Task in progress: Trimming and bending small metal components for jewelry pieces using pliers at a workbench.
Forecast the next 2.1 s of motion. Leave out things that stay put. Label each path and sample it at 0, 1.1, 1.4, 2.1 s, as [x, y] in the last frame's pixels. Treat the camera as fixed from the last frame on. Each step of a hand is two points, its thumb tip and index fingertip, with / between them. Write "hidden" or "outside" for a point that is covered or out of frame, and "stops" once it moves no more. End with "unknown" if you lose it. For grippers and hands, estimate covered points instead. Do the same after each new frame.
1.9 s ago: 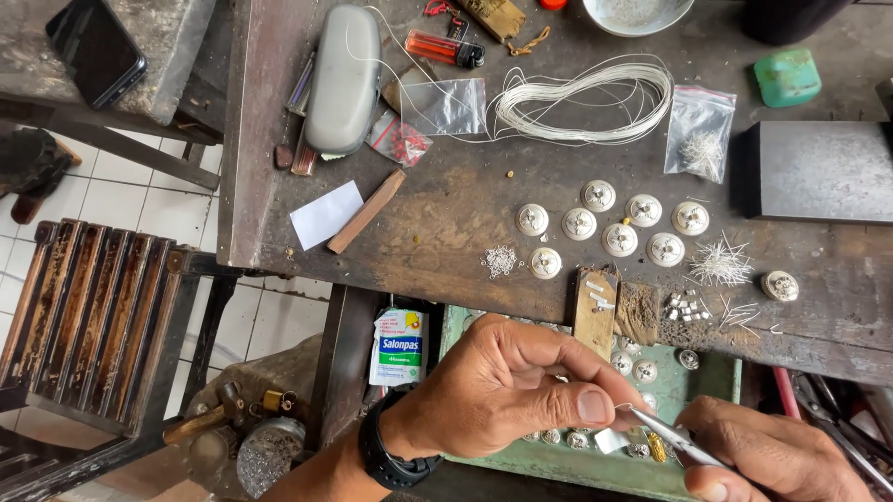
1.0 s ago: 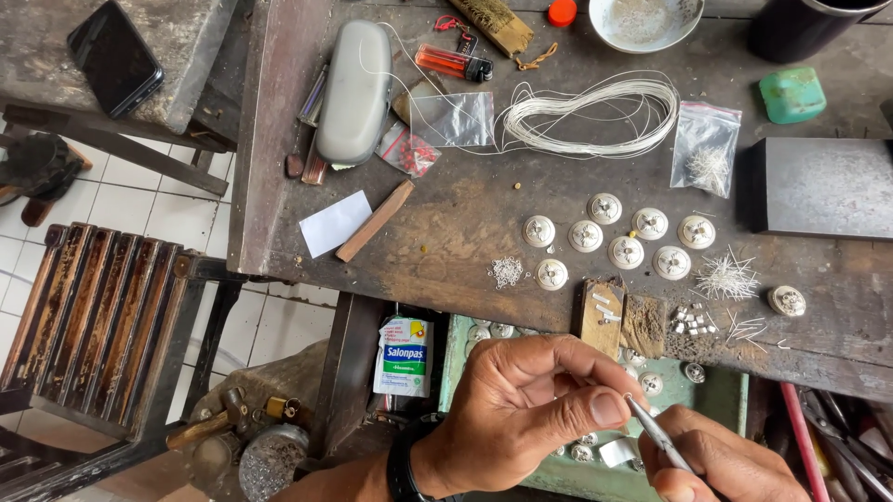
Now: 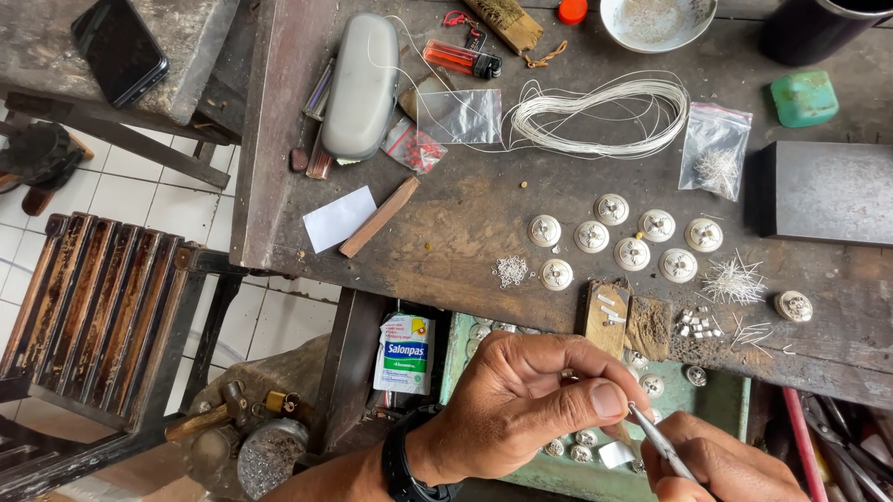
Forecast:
left hand: [619, 399]/[640, 398] [630, 409]/[640, 390] [631, 420]/[642, 388] [618, 397]/[640, 400]
right hand: [647, 457]/outside [661, 471]/outside [661, 463]/outside [650, 458]/outside

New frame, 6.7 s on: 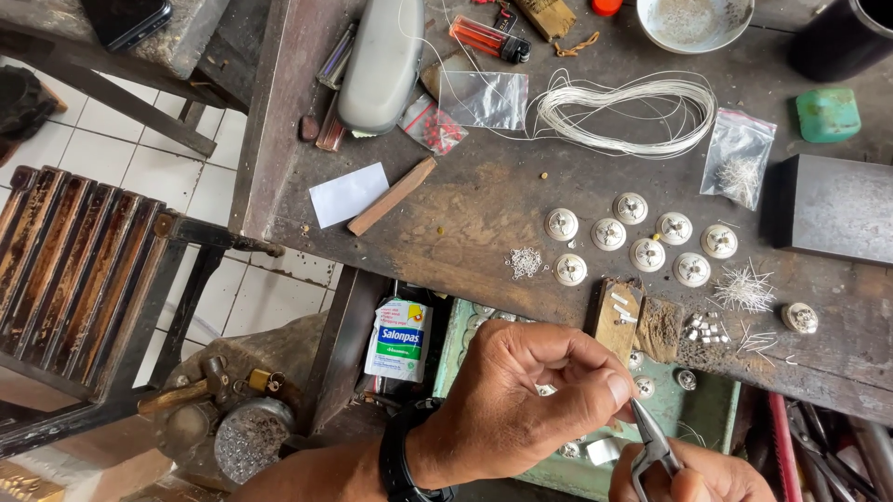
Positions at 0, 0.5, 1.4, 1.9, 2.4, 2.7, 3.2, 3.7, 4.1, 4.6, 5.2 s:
steel needle-nose pliers: hidden [653, 444] [653, 422] [652, 420] [651, 422] [651, 422] [661, 420] [665, 417] [686, 433] stops
small bent silver wire piece: [631, 396] [629, 395] [628, 380] [627, 379] [625, 378] [627, 380] [636, 378] [642, 373] [645, 378] [650, 384] [655, 392]
left hand: [625, 383]/[626, 396] [623, 383]/[624, 397] [622, 375]/[624, 383] [616, 372]/[619, 387] [620, 365]/[629, 379] [623, 366]/[633, 381] [628, 377]/[633, 382] [643, 373]/[646, 380] [671, 394]/[670, 363] [681, 392]/[682, 379] [675, 395]/[680, 379]

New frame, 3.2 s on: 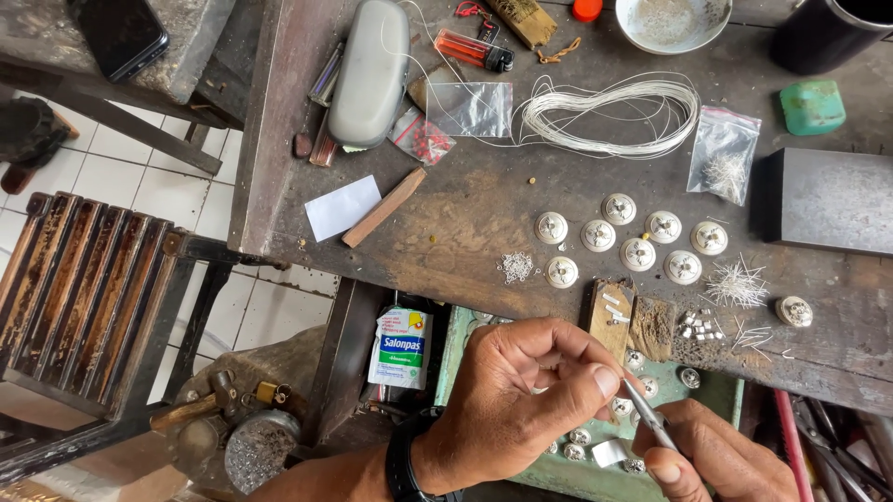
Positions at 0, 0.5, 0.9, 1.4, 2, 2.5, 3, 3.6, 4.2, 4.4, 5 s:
steel needle-nose pliers: [652, 418] [657, 415] [674, 430] [675, 436] [675, 436] [671, 436] [652, 430] [645, 455] outside outside [866, 409]
small bent silver wire piece: [622, 376] [628, 372] [631, 377] [635, 383] [641, 390] [637, 389] hidden hidden hidden hidden hidden
left hand: [610, 376]/[617, 381] [623, 372]/[629, 379] [650, 391]/[651, 361] [661, 389]/[663, 376] [654, 392]/[659, 376] [649, 394]/[653, 375] [549, 296]/[558, 278] [499, 275]/[525, 260] [637, 355]/[647, 329] [673, 374]/[674, 351] [665, 394]/[681, 388]
right hand: [655, 462]/[635, 457] [657, 453]/[648, 443] [689, 470]/[672, 477] [711, 478]/[703, 489] [690, 426]/[682, 500] [678, 429]/[675, 498] [658, 463]/[641, 482] [654, 498]/outside [842, 416]/[849, 412] [863, 396]/[864, 380] [876, 451]/outside

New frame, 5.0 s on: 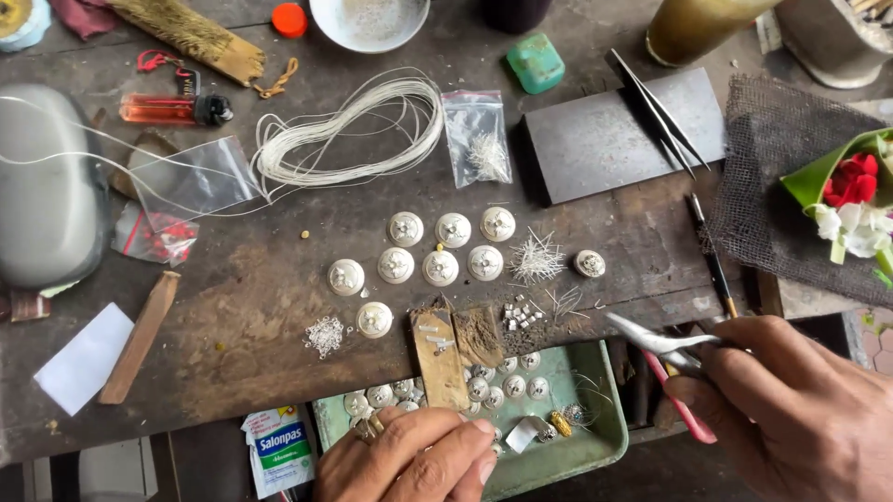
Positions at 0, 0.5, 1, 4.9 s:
steel needle-nose pliers: [659, 346] [643, 342] [619, 388] hidden
small bent silver wire piece: hidden [578, 314] hidden outside
left hand: [478, 439]/[486, 428] [481, 434]/[489, 425] [474, 489]/[473, 432] outside
right hand: [675, 387]/[701, 376] [662, 376]/[705, 376] [648, 437]/[666, 417] unknown

